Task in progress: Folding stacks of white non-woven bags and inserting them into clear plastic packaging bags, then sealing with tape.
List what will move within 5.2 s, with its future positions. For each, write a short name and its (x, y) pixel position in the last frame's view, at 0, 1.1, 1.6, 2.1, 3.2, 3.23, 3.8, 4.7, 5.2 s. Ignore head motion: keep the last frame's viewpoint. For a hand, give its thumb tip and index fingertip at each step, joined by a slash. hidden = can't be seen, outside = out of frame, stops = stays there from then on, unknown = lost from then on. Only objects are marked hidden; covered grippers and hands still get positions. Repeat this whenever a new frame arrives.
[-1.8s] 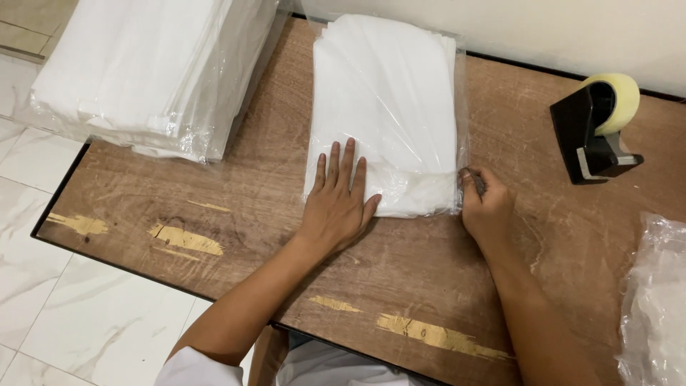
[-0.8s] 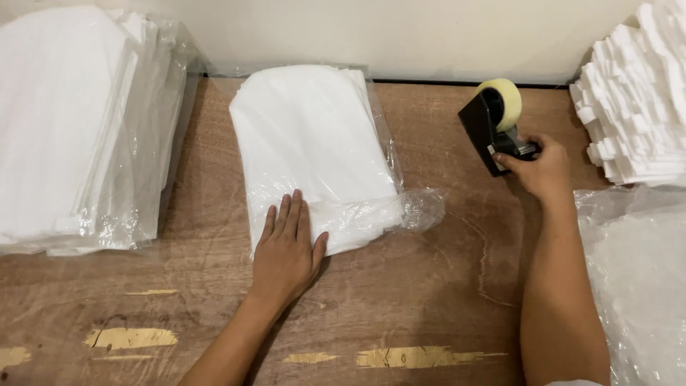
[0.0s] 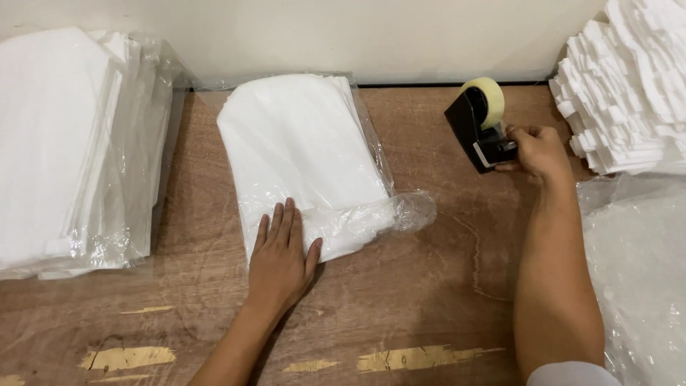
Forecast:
clear plastic pack of white non-woven bags: (305, 166) (304, 165) (304, 166) (304, 166) (294, 167) (294, 167) (288, 167) stops
strip of clear tape: hidden hidden (513, 145) (510, 160) (385, 219) (376, 226) (317, 214) (316, 196) (316, 187)
right hand: (507, 127)/(506, 137) (522, 142)/(532, 150) (526, 144)/(524, 151) (515, 161)/(515, 166) (402, 230)/(395, 227) (393, 237)/(385, 231) (323, 224)/(333, 216) (317, 211)/(324, 197) (320, 194)/(323, 186)

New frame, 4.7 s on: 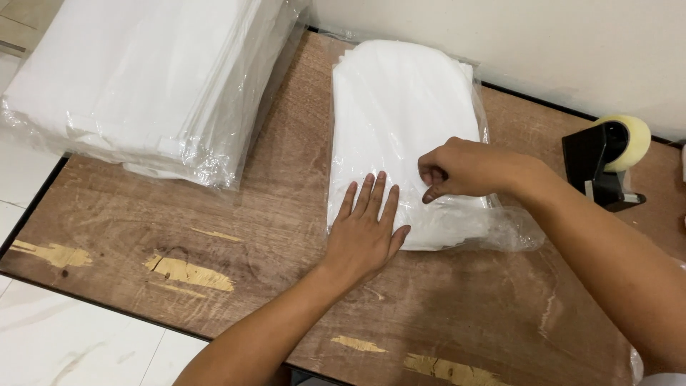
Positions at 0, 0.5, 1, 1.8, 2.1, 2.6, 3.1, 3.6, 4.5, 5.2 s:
clear plastic pack of white non-woven bags: (407, 144) (406, 142) (408, 139) (409, 143) (410, 146) (420, 147) (442, 151) stops
strip of clear tape: (431, 188) (429, 178) (425, 179) (438, 160) (435, 170) hidden hidden hidden hidden hidden
left hand: (409, 227)/(396, 187) (409, 224)/(409, 189) (412, 222)/(422, 194) (413, 226)/(422, 196) (411, 228)/(421, 198) (415, 232)/(428, 202) (443, 262)/(466, 247) (438, 255)/(461, 239) (435, 248)/(447, 233) (434, 248)/(446, 232)
right hand: (429, 204)/(437, 191) (431, 187)/(436, 179) (422, 185)/(429, 176) (437, 154)/(439, 144) (430, 188)/(438, 151) (659, 184)/(652, 178) (626, 192)/(625, 191) (647, 181)/(629, 193) (650, 200)/(657, 208) (643, 212)/(633, 220)

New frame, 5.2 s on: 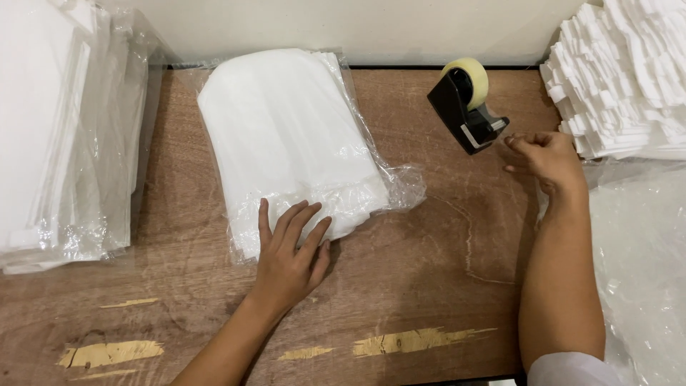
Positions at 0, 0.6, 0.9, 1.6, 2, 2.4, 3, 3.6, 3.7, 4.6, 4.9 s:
strip of clear tape: (506, 135) (518, 132) (467, 207) (405, 239) (396, 256) (389, 238) (389, 182) (373, 168) (373, 164) stops
left hand: (327, 238)/(328, 220) (328, 238)/(328, 220) (339, 249)/(336, 231) (396, 267)/(383, 255) (393, 273)/(381, 269) (378, 267)/(364, 257) (351, 237)/(346, 233) (342, 236)/(348, 227) (339, 231)/(345, 221) (374, 215)/(365, 173) (372, 213)/(363, 170)
right hand: (509, 137)/(506, 146) (523, 145)/(524, 148) (497, 202)/(471, 203) (440, 235)/(420, 213) (404, 258)/(390, 242) (404, 239)/(415, 234) (399, 186)/(406, 172) (379, 181)/(375, 162) (381, 178)/(373, 156) (366, 173)/(364, 135) (366, 170)/(368, 129)

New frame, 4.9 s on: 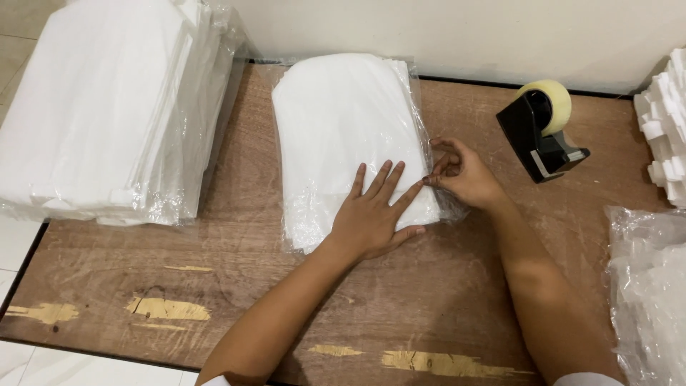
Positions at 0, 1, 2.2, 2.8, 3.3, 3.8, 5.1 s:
left hand: (426, 228)/(422, 183) (427, 238)/(417, 191) (424, 244)/(427, 197) stops
right hand: (423, 183)/(431, 142) (415, 170)/(446, 129) (577, 132)/(563, 147) (581, 140)/(582, 152) (580, 135)/(580, 153) (583, 141)/(575, 145) (583, 159)/(588, 165)

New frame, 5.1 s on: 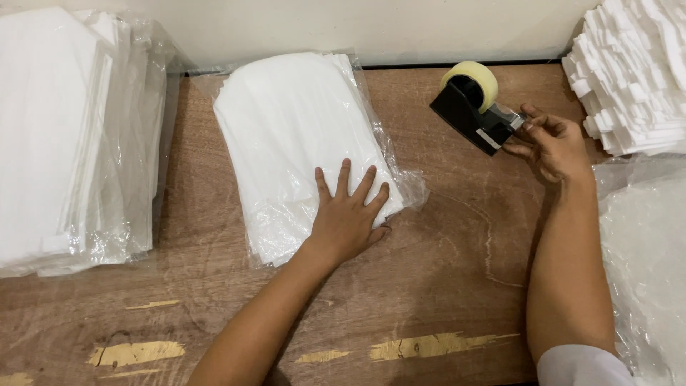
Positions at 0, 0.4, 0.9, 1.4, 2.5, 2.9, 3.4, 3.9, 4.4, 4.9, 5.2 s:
strip of clear tape: hidden (524, 119) (557, 99) (432, 219) (402, 199) (392, 203) (290, 204) (257, 208) (238, 217) (240, 219) (245, 215)
left hand: (392, 231)/(386, 185) (392, 231)/(386, 185) (401, 227)/(385, 179) (424, 234)/(414, 184) (389, 208)/(385, 203) (248, 193)/(243, 186) (254, 223)/(244, 214) (249, 224)/(238, 219) (249, 223)/(231, 212) stops
right hand: (526, 125)/(530, 130) (542, 115)/(538, 122) (560, 105)/(568, 92) (453, 228)/(431, 211) (411, 195)/(416, 187) (403, 197)/(401, 191) (298, 206)/(291, 193) (263, 200)/(269, 205) (249, 212)/(256, 214) (248, 213)/(231, 199) (253, 210)/(238, 195)

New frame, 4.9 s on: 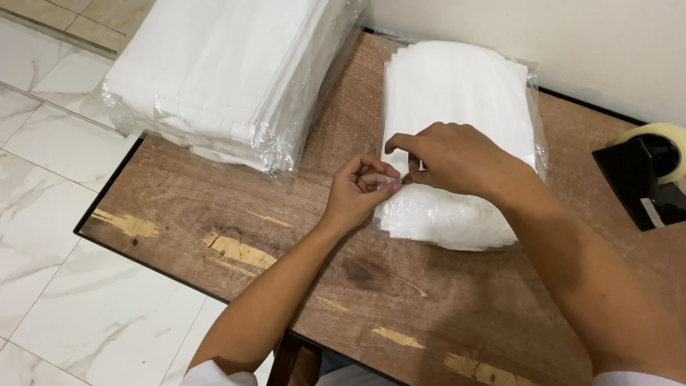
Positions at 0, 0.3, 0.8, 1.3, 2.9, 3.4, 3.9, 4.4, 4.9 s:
left hand: (401, 187)/(383, 170) (400, 186)/(382, 172) (400, 185)/(384, 171) (402, 187)/(405, 182) (432, 203)/(424, 192) (473, 204)/(467, 179) (464, 185)/(467, 178) (457, 190)/(458, 181) (475, 184)/(468, 186)
right hand: (414, 179)/(399, 159) (414, 178)/(403, 158) (409, 172)/(400, 151) (410, 170)/(395, 133) (552, 217)/(557, 190) (543, 226)/(546, 205) unknown

